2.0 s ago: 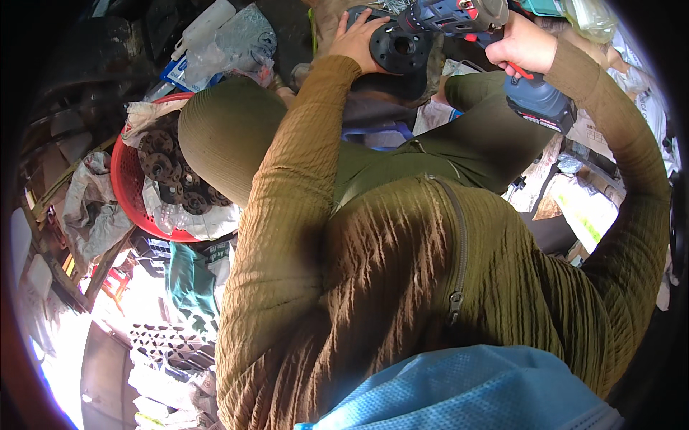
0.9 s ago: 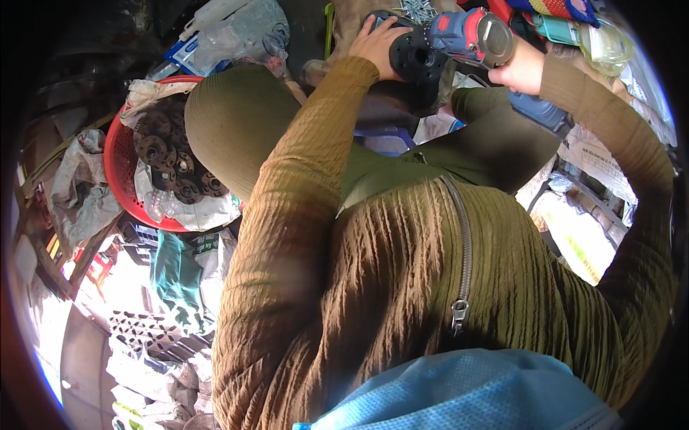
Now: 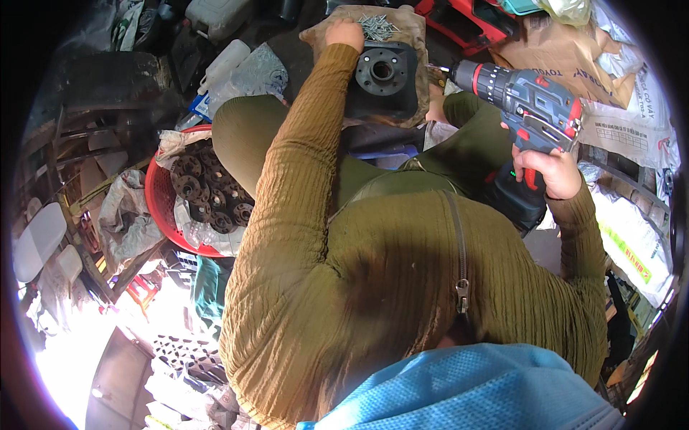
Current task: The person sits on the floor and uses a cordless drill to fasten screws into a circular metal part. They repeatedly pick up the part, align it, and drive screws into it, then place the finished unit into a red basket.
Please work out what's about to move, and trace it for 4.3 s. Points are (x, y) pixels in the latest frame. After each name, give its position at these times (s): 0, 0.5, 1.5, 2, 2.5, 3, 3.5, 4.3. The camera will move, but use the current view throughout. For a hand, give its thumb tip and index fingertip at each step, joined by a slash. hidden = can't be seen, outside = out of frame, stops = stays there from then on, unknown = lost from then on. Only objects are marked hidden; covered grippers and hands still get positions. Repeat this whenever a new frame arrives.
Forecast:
blue and red cordless drill: (533, 107) (516, 92) (503, 86) (458, 82) (424, 61) (430, 64) (416, 64) (541, 139)
small silver screw: hidden (409, 49) (388, 64) hidden hidden hidden hidden hidden
left hand: (358, 30)/(356, 28) (396, 49)/(395, 43) (381, 70)/(378, 64) (370, 76)/(369, 68) (388, 87)/(370, 47) (394, 82)/(380, 49) (395, 82)/(378, 50) (349, 13)/(341, 13)
right hand: (524, 159)/(506, 125) (507, 142)/(491, 114) (501, 131)/(505, 138) (444, 95)/(451, 95) (444, 90)/(447, 89) (450, 89)/(435, 69) (437, 99)/(432, 90) (523, 180)/(521, 164)

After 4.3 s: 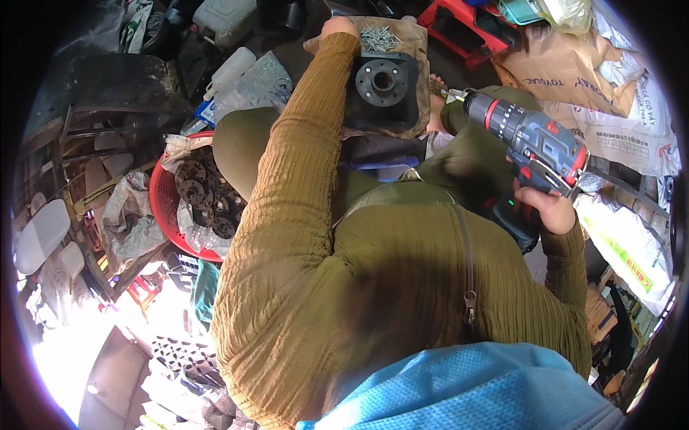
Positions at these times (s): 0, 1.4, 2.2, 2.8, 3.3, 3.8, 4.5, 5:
blue and red cordless drill: (538, 150) (521, 113) (452, 82) (448, 88) (438, 87) (447, 188) (452, 181) (452, 181)
black base with round flange attached: (382, 86) (382, 86) (389, 79) (395, 84) (391, 78) (373, 79) (528, 159) (526, 154)
left hand: (353, 23)/(345, 23) (411, 97)/(414, 81) (368, 93)/(355, 51) (396, 97)/(385, 63) (396, 95)/(380, 60) (378, 103)/(374, 61) (455, 83)/(470, 35) (292, 86)/(279, 51)
right hand: (520, 192)/(518, 176) (519, 159)/(522, 165) (470, 113)/(478, 112) (469, 119)/(468, 107) (457, 123)/(452, 106) (464, 220)/(463, 189) (534, 177)/(529, 172) (536, 157)/(535, 152)

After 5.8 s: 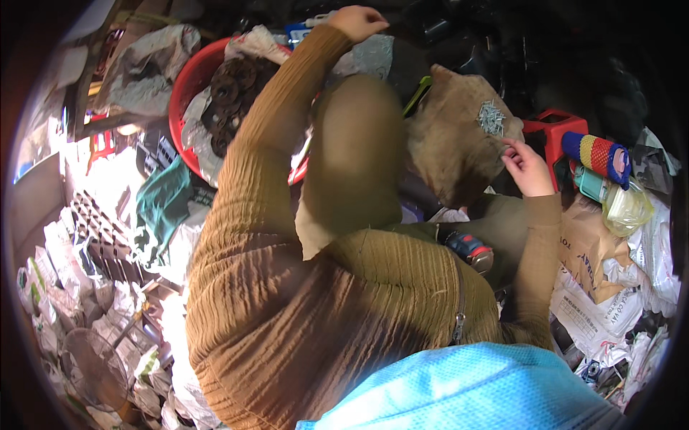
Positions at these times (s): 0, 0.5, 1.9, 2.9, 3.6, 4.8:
black square plastic base: hidden (429, 30) (453, 147) (446, 156) (446, 156) (460, 163)
round flange with holes: hidden hidden hidden hidden (480, 152) (517, 143)
left hand: (381, 28)/(376, 22) (421, 18)/(408, 7) (420, 174)/(447, 164) (297, 107)/(285, 104) (469, 139)/(463, 126) (448, 157)/(464, 142)
right hand: (506, 163)/(505, 143) (505, 176)/(507, 153) (519, 161)/(519, 145) (525, 167)/(526, 153) (498, 163)/(490, 153) (540, 150)/(537, 147)

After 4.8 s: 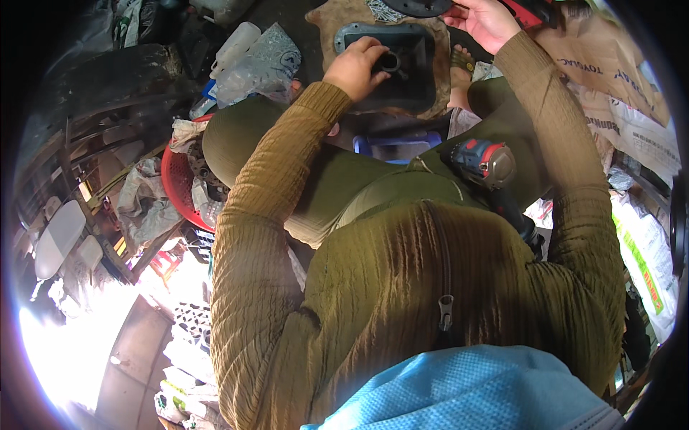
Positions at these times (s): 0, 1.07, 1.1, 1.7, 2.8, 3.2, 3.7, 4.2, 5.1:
blue and red cordless drill: (484, 166) (484, 166) (484, 166) (484, 166) (484, 166) (484, 166) (484, 166) (491, 170) (563, 199)
black square plastic base: (394, 73) (389, 91) stops
round flange with holes: (418, 5) (391, 64) (391, 64) (389, 59) (390, 60) (390, 62) (390, 58) (390, 58) hidden
left hand: (386, 75)/(386, 50) (367, 52)/(366, 45) (367, 52)/(366, 45) (364, 50)/(364, 41) (366, 50)/(365, 43) (366, 53)/(366, 46) (344, 17)/(337, 13) outside (395, 18)/(416, 22)
right hand: outside (412, 58)/(408, 48) (412, 58)/(408, 48) (410, 54)/(405, 43) (410, 53)/(404, 43) (411, 54)/(405, 44) (435, 20)/(436, 4) (499, 219)/(511, 196) (513, 219)/(522, 170)

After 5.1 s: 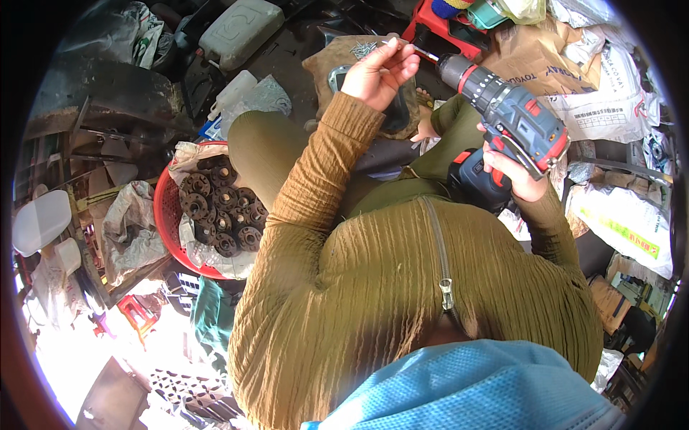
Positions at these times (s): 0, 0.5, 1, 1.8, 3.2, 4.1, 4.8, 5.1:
blue and red cordless drill: (517, 124) (517, 123) (510, 124) (451, 53) (431, 58) (510, 99) (501, 88) (502, 90)
black square plastic base: (393, 110) (393, 110) (393, 110) (393, 110) (365, 102) (380, 109) stops
left hand: (387, 41)/(398, 44) (385, 39)/(400, 46) (378, 40)/(391, 43) (401, 105)/(364, 60) (397, 105)/(370, 69) (350, 49)/(348, 45) (372, 47)/(382, 47) (370, 51)/(382, 52)
right hand: (491, 158)/(485, 125) (486, 156)/(478, 121) (484, 151)/(475, 119) (461, 80)/(454, 74) (447, 72)/(441, 69) (509, 140)/(487, 111) (491, 128)/(472, 97) (486, 131)/(476, 112)

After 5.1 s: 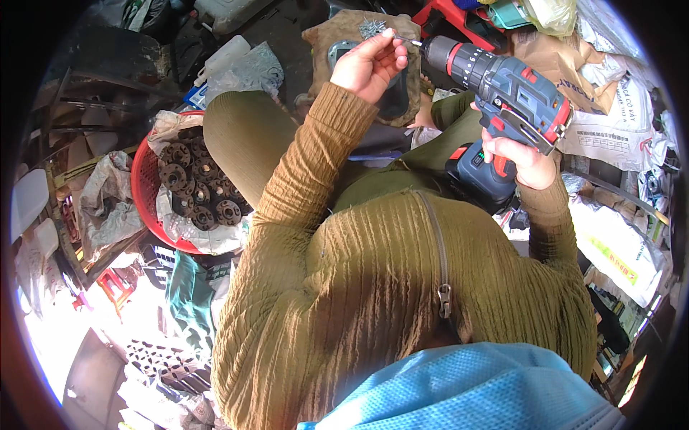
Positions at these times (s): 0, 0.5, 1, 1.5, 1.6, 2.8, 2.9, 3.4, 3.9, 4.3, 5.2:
blue and red cordless drill: (519, 102) (481, 60) (423, 32) (413, 33) (412, 29) (531, 127) (530, 136) (531, 121) (522, 115) (522, 114) (469, 73)
black square plastic base: (388, 99) (388, 99) (373, 87) (365, 85) (361, 86) (380, 78) stops
small silver screw: (403, 39) (384, 45) hidden hidden hidden hidden hidden hidden hidden hidden hidden
small silver screw: hidden hidden hidden hidden hidden hidden hidden (394, 29) (418, 50) (418, 47) (394, 79)
left hand: (381, 33)/(393, 36) (324, 52)/(315, 37) (385, 94)/(365, 52) (385, 91)/(366, 54) (385, 90)/(366, 54) (350, 33)/(351, 29) (360, 25)/(359, 21) (384, 25)/(390, 26) (400, 42)/(409, 49) (398, 43)/(408, 46) (354, 80)/(332, 48)
right hand: (494, 143)/(486, 120) (475, 100)/(472, 96) (443, 64)/(427, 54) (431, 51)/(424, 45) (429, 52)/(424, 47) (521, 166)/(516, 152) (516, 173)/(513, 162) (514, 159)/(510, 143) (500, 154)/(498, 137) (499, 155)/(488, 121) (478, 107)/(485, 113)

